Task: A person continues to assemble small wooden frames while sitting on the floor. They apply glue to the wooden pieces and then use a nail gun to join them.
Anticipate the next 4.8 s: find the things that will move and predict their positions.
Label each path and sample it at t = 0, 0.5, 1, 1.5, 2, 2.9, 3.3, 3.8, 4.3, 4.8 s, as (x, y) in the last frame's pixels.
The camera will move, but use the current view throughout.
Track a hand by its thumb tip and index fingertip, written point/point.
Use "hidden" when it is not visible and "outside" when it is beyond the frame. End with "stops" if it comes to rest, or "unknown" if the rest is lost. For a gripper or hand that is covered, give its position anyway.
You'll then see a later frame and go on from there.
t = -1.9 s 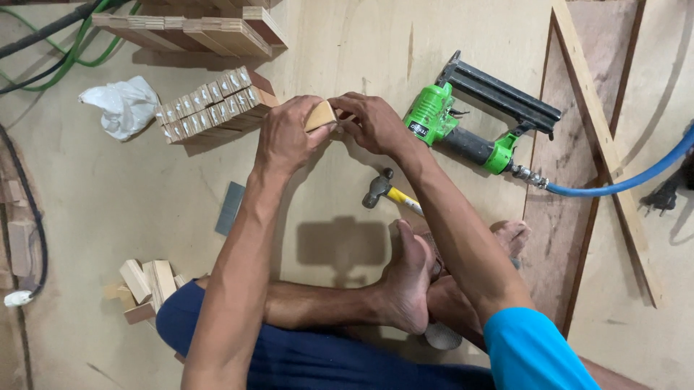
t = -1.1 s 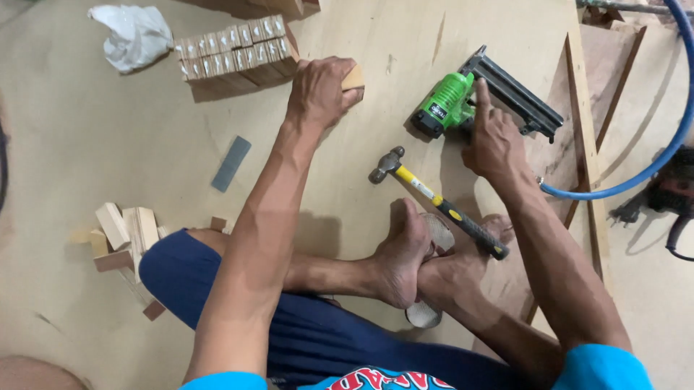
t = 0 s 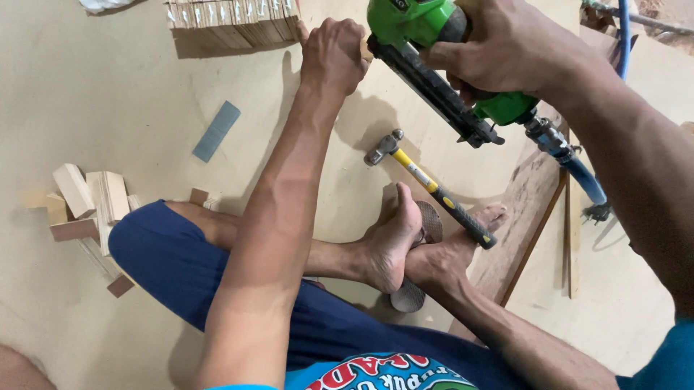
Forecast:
green pneumatic nail gun: (445, 60) (433, 71) (431, 60) (434, 62) (489, 66) (485, 93) stops
U-shaped wooden frame: (364, 49) (363, 56) (366, 48) (366, 51) (361, 126) (358, 156) (358, 159) (358, 158) outside outside
left hand: (364, 50)/(356, 60) (353, 55)/(352, 64) (365, 49)/(361, 54) (362, 54)/(361, 46) (351, 153)/(337, 114) (346, 190)/(326, 159) (343, 196)/(332, 164) (343, 193)/(331, 160) (273, 172)/(258, 136) (186, 108)/(167, 84)
right hand: (422, 56)/(433, 47) (412, 74)/(421, 60) (411, 57)/(426, 66) (410, 41)/(450, 91) (478, 83)/(503, 42) (376, 142)/(370, 141) (370, 162)/(368, 148) (368, 162)/(370, 150) outside outside

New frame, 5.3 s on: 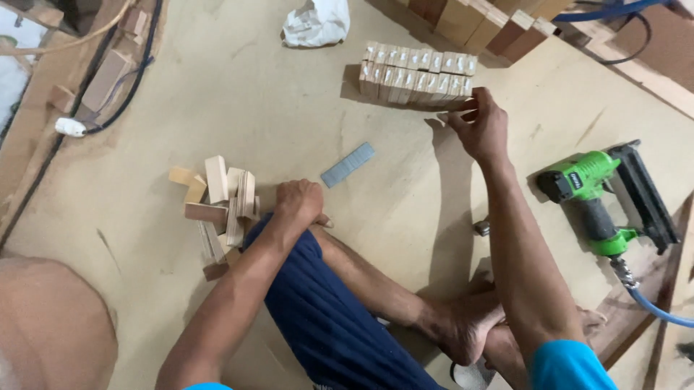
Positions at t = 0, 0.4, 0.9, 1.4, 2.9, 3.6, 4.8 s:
brown-faced plywood block: (321, 219) (326, 186) (383, 200) (513, 131) (527, 128) stops
glue-tipped plywood strip: (465, 92) (467, 90) (480, 100) (526, 137) (539, 143) stops
left hand: (328, 218)/(312, 203) (336, 195)/(313, 186) (374, 174)/(400, 168) (514, 149)/(524, 118) (512, 141)/(532, 121) stops
right hand: (443, 119)/(466, 98) (452, 109)/(467, 88) (462, 119)/(475, 115) (494, 150)/(517, 150) (512, 150)/(524, 146) stops

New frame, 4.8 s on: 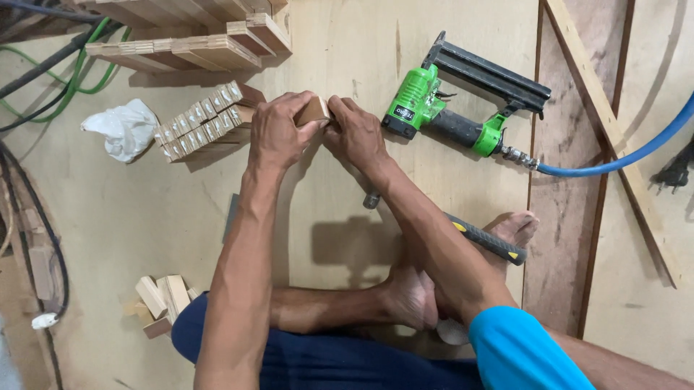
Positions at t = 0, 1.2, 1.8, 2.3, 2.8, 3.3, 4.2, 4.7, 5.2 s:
green pneumatic nail gun: (461, 100) (397, 101) (372, 104) (379, 111) (365, 97) (427, 68) (464, 105) stops
brown-faced plywood block: (312, 112) (330, 98) (327, 101) (327, 99) (327, 97) (303, 131) (276, 272) (298, 283) (263, 304)
glue-tipped plywood strip: (330, 117) hidden hidden hidden hidden (323, 126) (322, 257) (323, 240) (294, 294)
left hand: (319, 122)/(317, 96) (324, 110)/(322, 106) (334, 101)/(328, 108) (326, 103)/(319, 112) (318, 93)/(316, 111) (317, 140)/(307, 120) (301, 288)/(298, 278) (271, 292)/(256, 260) (280, 319)/(276, 277)
right hand: (332, 126)/(334, 119) (346, 117)/(361, 108) (319, 120)/(339, 120) (325, 117)/(349, 126) (318, 104)/(343, 114) (406, 106)/(430, 79) (340, 306)/(307, 212) (332, 252)/(319, 225) (309, 319)/(283, 285)

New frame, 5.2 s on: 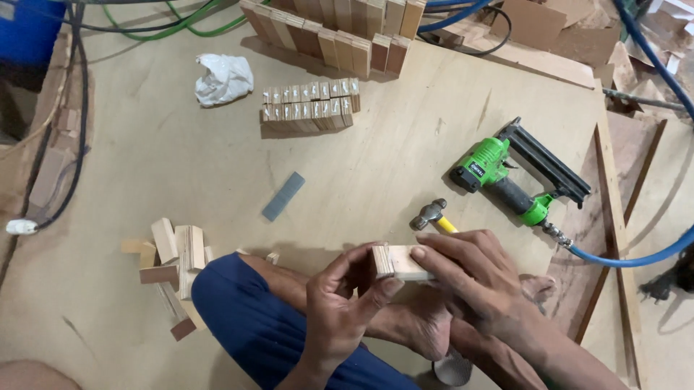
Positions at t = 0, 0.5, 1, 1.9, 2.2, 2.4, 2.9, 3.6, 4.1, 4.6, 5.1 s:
brown-faced plywood block: (382, 263) (387, 271) (369, 273) (359, 172) (410, 124) (415, 124) stops
glue-tipped plywood strip: (418, 262) (419, 273) (390, 249) (374, 209) hidden hidden hidden hidden hidden hidden hidden
glue-tipped plywood strip: (355, 91) (355, 91) (355, 91) (409, 118) (427, 132) (430, 131) (430, 133) (435, 135) (432, 135) (424, 142) hidden
left hand: (397, 281)/(386, 246) (404, 291)/(397, 256) (356, 294)/(382, 243) (372, 177)/(367, 159) (415, 144)/(417, 118) (420, 138)/(421, 118) (420, 140)/(422, 121) (421, 143)/(426, 118) (418, 141)/(422, 121) (423, 140)/(416, 125) (418, 137)/(416, 131)
right hand: (436, 285)/(417, 249) (442, 304)/(423, 265) (386, 250)/(372, 247) (411, 130)/(407, 109) (426, 144)/(421, 121) (426, 144)/(421, 122) (428, 144)/(419, 121) (427, 141)/(421, 121) (424, 142)/(421, 129) (428, 147)/(438, 106) (513, 192)/(527, 149)

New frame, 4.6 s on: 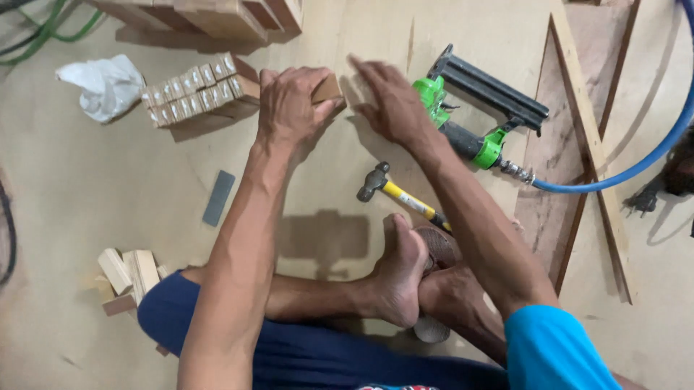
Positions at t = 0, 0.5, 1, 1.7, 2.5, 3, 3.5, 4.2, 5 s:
green pneumatic nail gun: (472, 110) (464, 105) (405, 82) (397, 84) (400, 63) (466, 108) (466, 115) stops
brown-faced plywood block: (326, 90) (331, 89) (336, 88) (338, 86) (341, 84) (285, 171) (268, 230) (340, 48) outside
glue-tipped plywood strip: hidden hidden hidden hidden hidden hidden hidden (357, 13) outside
glue-tipped plywood strip: (340, 105) hidden hidden hidden hidden (340, 148) (326, 206) (377, 71) (304, 7)
left hand: (343, 101)/(329, 86) (336, 99)/(332, 93) (331, 87)/(335, 98) (340, 88)/(332, 100) (328, 77)/(326, 104) (311, 184)/(287, 143) (292, 244)/(279, 218) (255, 174)/(246, 153) (223, 174)/(223, 183)
right hand: (354, 108)/(351, 56) (457, 139)/(460, 85) (360, 107)/(363, 63) (356, 98)/(377, 94) (369, 84)/(379, 71) (429, 139)/(467, 81) (392, 159)/(401, 96) (368, 23)/outside (276, 85)/(273, 57)

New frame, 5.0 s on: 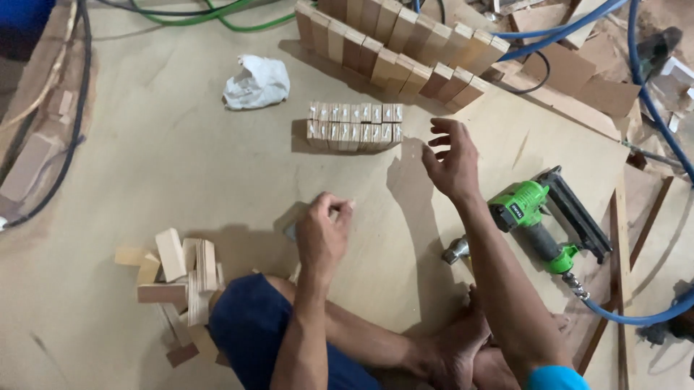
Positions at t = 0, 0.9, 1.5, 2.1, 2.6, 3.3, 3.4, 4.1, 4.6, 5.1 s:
green pneumatic nail gun: (548, 220) (548, 220) (548, 220) (548, 220) (548, 220) (548, 220) (537, 210) (551, 197) (543, 192) (543, 185)
tan-faced plywood block: (207, 263) (202, 256) (444, 184) (468, 167) (466, 170) (461, 166) (458, 163) (467, 168) (466, 165) (473, 165)
glue-tipped plywood strip: (397, 134) (392, 133) (469, 166) (467, 175) (469, 176) (466, 181) (462, 179) hidden hidden hidden
left hand: (350, 203)/(344, 211) (210, 266)/(194, 267) (457, 199)/(448, 165) (472, 182)/(478, 159) (470, 181)/(475, 164) (468, 181)/(457, 172) (462, 177)/(455, 166) (463, 174)/(461, 170) (469, 169)/(463, 164) (476, 160)/(461, 174)
right hand: (425, 145)/(433, 124) (388, 147)/(402, 128) (468, 179)/(482, 158) (468, 182)/(469, 160) (465, 183)/(467, 162) (517, 222)/(555, 200) (508, 244)/(550, 204) (569, 208)/(582, 226) (555, 206)/(566, 221) (551, 201)/(557, 211)

